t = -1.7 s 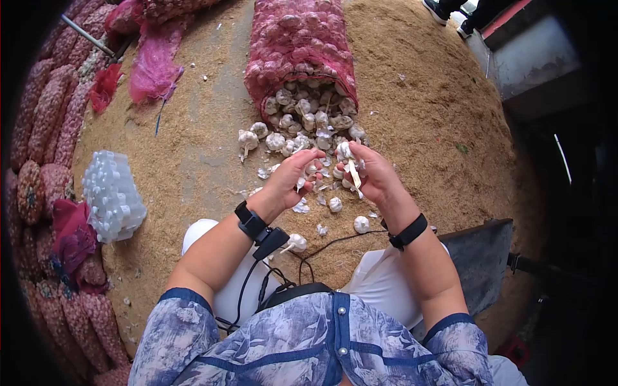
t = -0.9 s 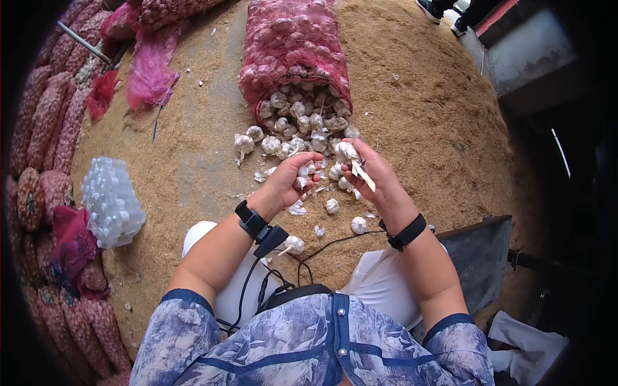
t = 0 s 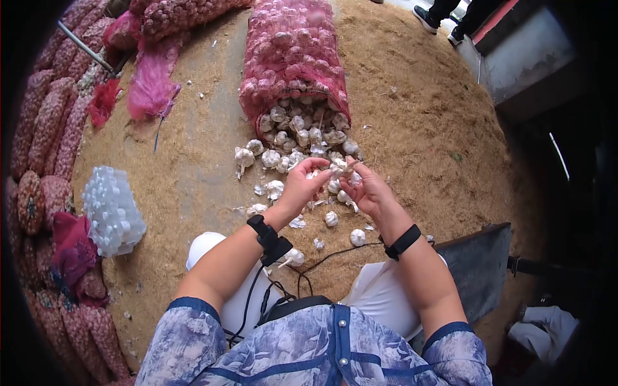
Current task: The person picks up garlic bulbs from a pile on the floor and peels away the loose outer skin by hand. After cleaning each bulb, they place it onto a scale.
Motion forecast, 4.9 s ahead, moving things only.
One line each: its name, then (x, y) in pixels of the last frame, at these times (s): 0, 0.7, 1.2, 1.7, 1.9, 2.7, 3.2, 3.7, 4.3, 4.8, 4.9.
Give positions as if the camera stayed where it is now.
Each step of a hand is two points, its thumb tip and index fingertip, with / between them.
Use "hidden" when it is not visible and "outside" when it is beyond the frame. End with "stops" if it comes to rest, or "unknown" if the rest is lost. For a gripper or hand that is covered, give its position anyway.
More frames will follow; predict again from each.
white garlic bulb with long pale stem: (339, 167) (338, 174) (320, 197) (276, 191) stops
large white garlic bulb with brown stem: (334, 185) (334, 185) (334, 185) (339, 179) (335, 190) (336, 192) (297, 167) (310, 146) (294, 169) (289, 174) (289, 173)
left hand: (332, 172)/(331, 169) (286, 155)/(276, 152) (285, 171)/(280, 169) (311, 179)/(308, 173) (332, 184)/(330, 177) (324, 189)/(324, 186) (267, 178)/(265, 179) (302, 157)/(299, 151) (267, 163)/(263, 156) (276, 164)/(274, 163) (273, 159)/(271, 160)
right hand: (350, 160)/(345, 165) (341, 167)/(339, 170) (324, 191)/(325, 190) (336, 186)/(348, 178) (330, 196)/(344, 183) (325, 199)/(334, 179) (309, 163)/(295, 152) (314, 149)/(302, 132) (309, 149)/(289, 162) (285, 169)/(284, 168) (287, 176)/(283, 163)

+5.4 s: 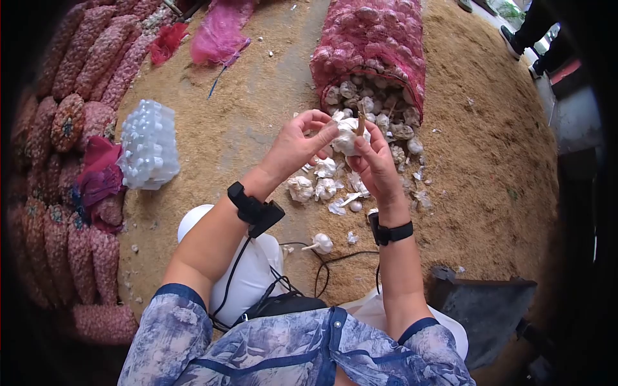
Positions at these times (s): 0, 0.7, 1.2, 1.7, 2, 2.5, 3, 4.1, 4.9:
large white garlic bulb with brown stem: (350, 136) (343, 143) (341, 154) (347, 148) (355, 141) (349, 143) (341, 150) (341, 154) (350, 147)
left hand: (331, 127)/(325, 120) (331, 138)/(330, 120) (333, 149)/(334, 140) (318, 132)/(316, 127) (316, 137)/(316, 128) (343, 157)/(343, 133) (333, 140)/(339, 129) (326, 144)/(327, 137) (335, 153)/(341, 138)
right hand: (360, 138)/(358, 121) (347, 145)/(346, 129) (340, 150)/(339, 138) (363, 135)/(346, 126) (373, 134)/(361, 123) (365, 139)/(352, 125) (355, 150)/(340, 136) (341, 162)/(337, 137) (346, 156)/(343, 132)

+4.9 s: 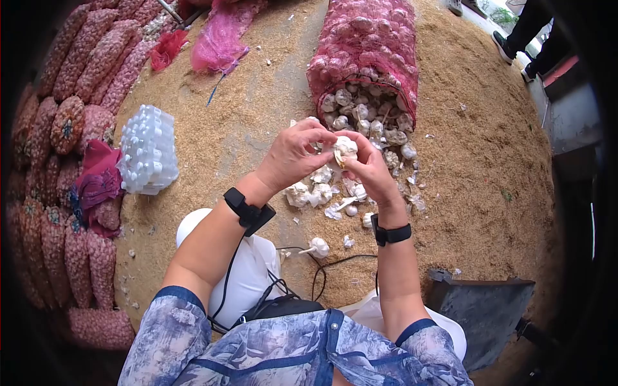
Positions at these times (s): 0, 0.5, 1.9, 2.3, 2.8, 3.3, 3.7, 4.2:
large white garlic bulb with brown stem: (345, 150) (340, 149) (341, 152) (347, 148) (338, 151) (335, 153) (335, 160) (339, 160)
left hand: (331, 155)/(337, 141) (327, 151)/(329, 140) (323, 150)/(319, 147) (306, 145)/(304, 141) (325, 152)/(321, 146) (328, 151)/(325, 144) (322, 151)/(321, 146) (327, 152)/(323, 148)
right hand: (342, 158)/(338, 136) (337, 161)/(338, 139) (342, 165)/(342, 144) (366, 148)/(347, 130) (339, 157)/(338, 141) (334, 157)/(335, 144) (336, 161)/(335, 146) (342, 156)/(336, 146)

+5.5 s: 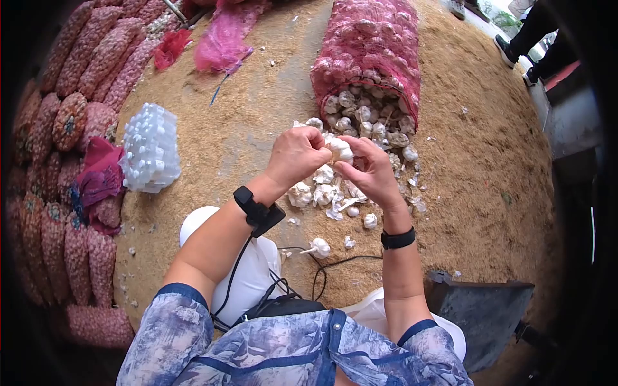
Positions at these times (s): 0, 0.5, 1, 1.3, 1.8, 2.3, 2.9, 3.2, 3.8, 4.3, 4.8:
large white garlic bulb with brown stem: (338, 152) (348, 147) (351, 142) (349, 141) (348, 144) (354, 146) (357, 151) (353, 153) (354, 163) (357, 158) (352, 163)
left hand: (326, 152)/(320, 151) (309, 141)/(304, 144) (338, 144)/(335, 138) (333, 144)/(329, 141) (329, 141)/(324, 142) (327, 139)/(323, 145) (343, 151)/(341, 140) (337, 150)/(336, 145) (326, 145)/(327, 143) (345, 162)/(344, 145) (332, 164)/(334, 151)
right hand: (340, 164)/(341, 139) (364, 150)/(353, 133) (361, 152)/(359, 125) (352, 154)/(356, 124) (354, 154)/(355, 126) (360, 153)/(357, 130) (367, 149)/(360, 131) (358, 154)/(356, 134) (368, 152)/(355, 140) (362, 150)/(358, 143) (350, 162)/(353, 147)

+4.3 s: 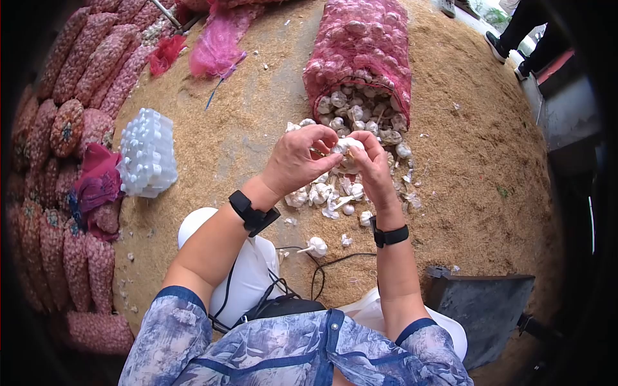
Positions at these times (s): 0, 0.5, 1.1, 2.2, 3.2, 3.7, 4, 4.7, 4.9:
large white garlic bulb with brown stem: (349, 152) (343, 158) (339, 154) (365, 181) (369, 177) (372, 176) (371, 180) (375, 180) (375, 183)
left hand: (337, 156)/(336, 141) (325, 159)/(326, 146) (326, 154)/(329, 146) (354, 179)/(358, 173) (355, 177)/(353, 168) (356, 169)/(356, 168) (354, 168)/(354, 167) (364, 177)/(364, 168) (361, 177)/(363, 170)
right hand: (353, 145)/(349, 138) (342, 157)/(345, 143) (342, 149)/(340, 141) (368, 180)/(365, 171) (366, 183)/(373, 166) (376, 178)/(377, 164) (387, 172)/(375, 165) (373, 183)/(375, 169) (375, 184)/(373, 171)

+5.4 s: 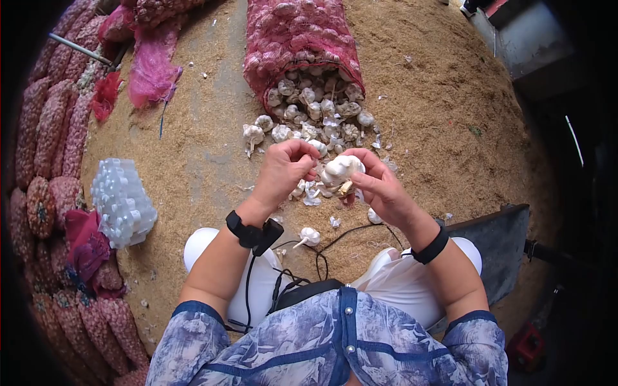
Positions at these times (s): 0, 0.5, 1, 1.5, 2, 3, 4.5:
large white garlic bulb with brown stem: (343, 172) (347, 172) (341, 174) (357, 167) (354, 178) (350, 170) (347, 171)
left hand: (315, 158)/(320, 158) (330, 173)/(329, 164) (322, 164)/(319, 162) (326, 154)/(325, 160) (327, 157)/(328, 155) (343, 176)/(337, 161) (331, 176)/(336, 162)
right hand: (354, 171)/(342, 159) (340, 185)/(345, 161) (350, 180)/(346, 160) (373, 152)/(351, 146) (365, 162)/(345, 159) (343, 187)/(348, 157) (341, 187)/(344, 155)

